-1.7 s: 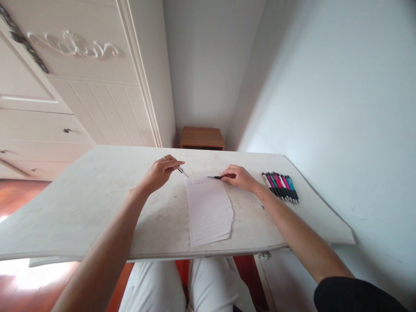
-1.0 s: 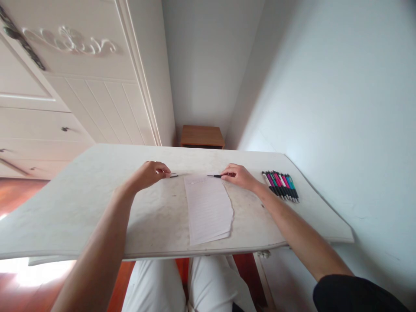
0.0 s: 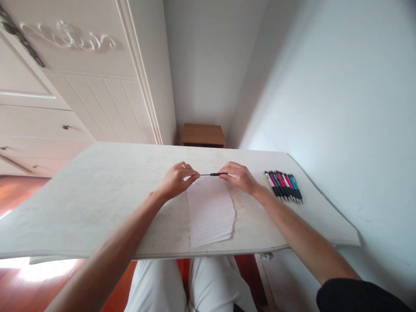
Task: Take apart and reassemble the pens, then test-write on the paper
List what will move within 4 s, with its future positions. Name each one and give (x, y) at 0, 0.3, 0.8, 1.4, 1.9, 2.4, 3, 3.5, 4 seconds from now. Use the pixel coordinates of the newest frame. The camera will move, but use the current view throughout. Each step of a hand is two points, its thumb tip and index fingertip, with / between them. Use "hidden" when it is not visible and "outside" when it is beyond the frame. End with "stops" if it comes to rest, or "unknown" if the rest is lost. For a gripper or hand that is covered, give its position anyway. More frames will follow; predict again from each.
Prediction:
left hand: (199, 176)/(201, 177) (196, 173)/(197, 175) (193, 173)/(194, 175) (195, 174)/(197, 176) (197, 177)/(198, 178) (192, 175)/(194, 176) (191, 176)/(192, 177) (192, 174)/(192, 176) (203, 180)/(205, 170)
right hand: (220, 176)/(217, 175) (224, 173)/(221, 172) (226, 173)/(223, 173) (220, 175)/(216, 171) (216, 178)/(216, 179) (224, 177)/(222, 177) (225, 176)/(223, 175) (231, 172)/(229, 173) (219, 174)/(218, 178)

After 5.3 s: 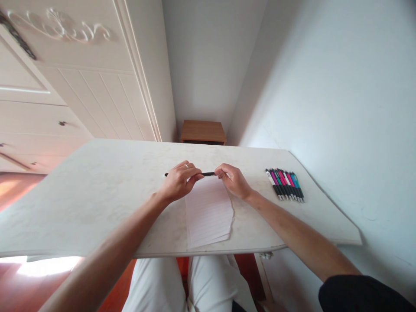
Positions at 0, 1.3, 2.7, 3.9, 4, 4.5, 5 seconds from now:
black pen grip section: (208, 174) (208, 172) (206, 180) (202, 170) stops
left hand: (202, 175)/(202, 178) (202, 177)/(199, 167) (202, 185)/(201, 187) (195, 170)/(195, 172) (196, 171)/(195, 172) (184, 162)/(186, 163) (165, 163)/(167, 166)
right hand: (216, 171)/(217, 178) (218, 169)/(217, 177) (224, 169)/(219, 169) (226, 168)/(220, 166) (226, 168)/(220, 166) (230, 164)/(223, 164) (238, 162)/(233, 164)

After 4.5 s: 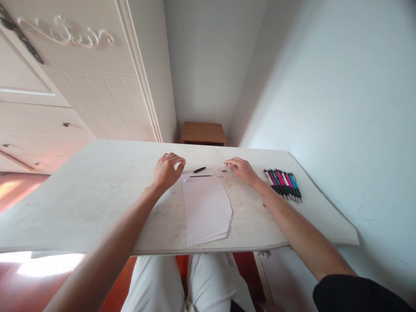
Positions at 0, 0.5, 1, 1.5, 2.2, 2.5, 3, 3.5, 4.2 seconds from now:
white pen barrel: (173, 174) (173, 174) (176, 173) (176, 174) (174, 162) (172, 161) (174, 162) (179, 166) (185, 166)
left hand: (184, 162)/(186, 163) (165, 163)/(167, 166) (177, 176)/(172, 172) (173, 174)/(172, 175) (176, 166)/(174, 167) (175, 164)/(174, 165) (177, 166)/(176, 166) (180, 168)/(181, 169) (185, 171)/(185, 172)
right hand: (230, 165)/(222, 164) (238, 162)/(233, 164) (237, 162)/(231, 163) (232, 162)/(226, 161) (193, 181)/(188, 178) (185, 181)/(183, 184) (184, 179)/(184, 182) (202, 157)/(202, 160) (196, 163)/(194, 163)

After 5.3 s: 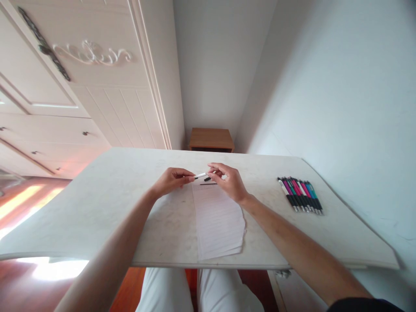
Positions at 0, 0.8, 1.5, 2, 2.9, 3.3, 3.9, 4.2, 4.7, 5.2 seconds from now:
white pen barrel: (197, 176) (197, 176) (198, 177) (195, 174) (181, 177) (190, 184) (189, 181) stops
thin ink refill: (209, 184) (209, 184) (209, 184) (209, 184) (209, 184) (209, 184) (212, 184) (211, 178) stops
left hand: (196, 180)/(196, 178) (197, 179)/(197, 179) (197, 180)/(198, 180) (195, 177)/(195, 176) (184, 177)/(183, 175) (199, 183)/(199, 182) (197, 182)/(197, 187) (196, 177)/(196, 181) (195, 176)/(196, 179) (199, 177)/(199, 182)
right hand: (209, 174)/(206, 166) (214, 171)/(213, 162) (209, 175)/(208, 167) (224, 164)/(222, 155) (236, 187)/(232, 186) (235, 185)/(231, 187) (234, 184)/(232, 186) (230, 173)/(230, 175) (228, 173)/(223, 169) (223, 176)/(218, 171)

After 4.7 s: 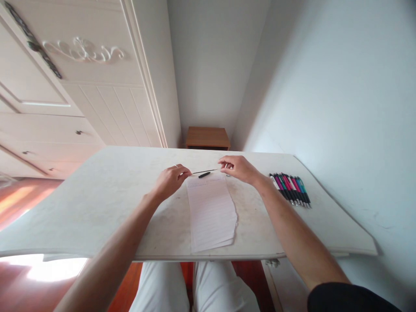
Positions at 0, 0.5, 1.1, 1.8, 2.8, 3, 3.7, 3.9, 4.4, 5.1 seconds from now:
white pen barrel: (181, 174) (183, 175) (183, 175) (178, 172) (183, 173) (184, 173) (189, 177) stops
left hand: (189, 173)/(190, 176) (193, 174)/(193, 178) (193, 173)/(193, 177) (186, 169)/(185, 165) (188, 172)/(187, 173) (188, 173)/(188, 174) (194, 177)/(194, 177) stops
right hand: (221, 170)/(217, 166) (217, 173)/(212, 168) (213, 174)/(209, 172) (214, 170)/(212, 171) (214, 169)/(213, 170) (214, 170)/(213, 172) (209, 173)/(208, 175) stops

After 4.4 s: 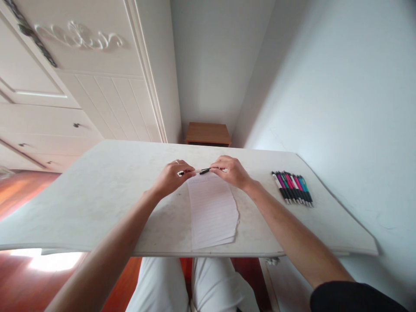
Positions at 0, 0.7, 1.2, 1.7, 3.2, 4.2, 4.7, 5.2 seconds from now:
black pen grip section: (205, 172) (205, 172) (205, 172) (205, 172) (215, 165) (207, 171) (207, 169) (209, 165)
left hand: (195, 173)/(195, 173) (197, 174)/(196, 174) (196, 172)/(194, 172) (192, 167)/(191, 167) (186, 167)/(187, 169) (196, 172)/(196, 174) (196, 170)/(193, 169) (195, 163)/(196, 168)
right hand: (210, 169)/(209, 172) (208, 171)/(207, 174) (208, 171)/(207, 169) (212, 172)/(209, 156) (220, 166)/(220, 157) (211, 173)/(212, 164) (212, 172)/(213, 163) (214, 169)/(217, 161)

